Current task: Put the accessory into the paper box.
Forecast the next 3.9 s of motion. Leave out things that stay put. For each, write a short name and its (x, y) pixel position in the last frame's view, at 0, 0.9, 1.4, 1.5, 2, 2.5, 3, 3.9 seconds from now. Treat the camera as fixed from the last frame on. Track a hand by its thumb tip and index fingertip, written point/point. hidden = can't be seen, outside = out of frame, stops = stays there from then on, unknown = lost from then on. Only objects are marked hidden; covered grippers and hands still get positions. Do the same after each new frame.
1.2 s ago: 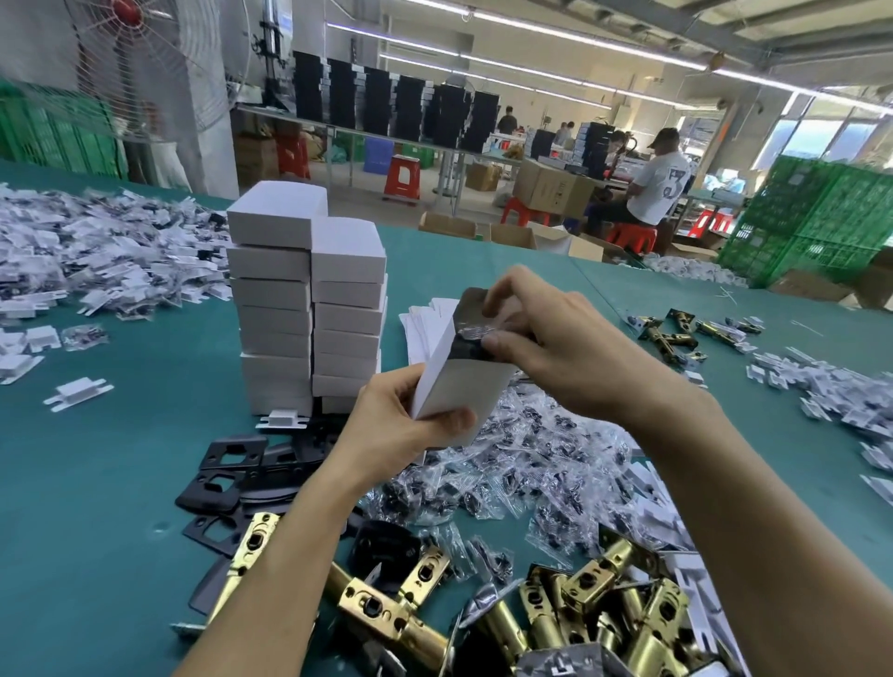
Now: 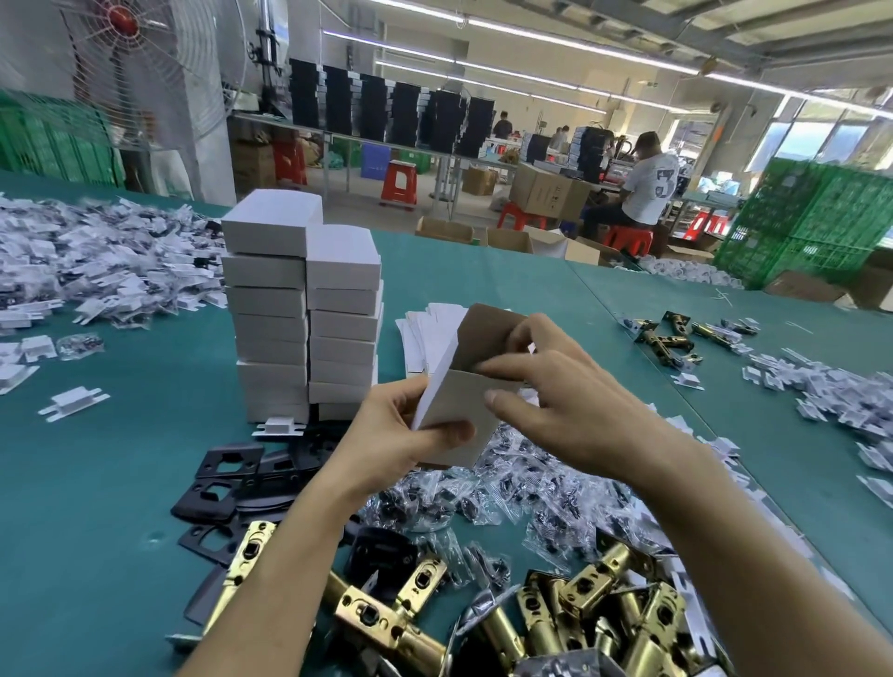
small white paper box: (460, 408) (488, 438) (485, 472) (483, 471) (487, 473) (484, 473) (483, 474) (498, 438)
left hand: (468, 434)/(470, 394) (477, 420)/(454, 359) (481, 441)/(485, 423) (482, 440)/(483, 428) (483, 454)/(457, 423) (485, 427)/(480, 403) (473, 424)/(475, 418) (481, 426)/(471, 384)
right hand: (485, 390)/(468, 372) (516, 428)/(517, 403) (513, 465)/(508, 435) (510, 447)/(508, 415) (512, 426)/(511, 407) (509, 433)/(503, 414) (511, 445)/(502, 413) (528, 425)/(533, 398)

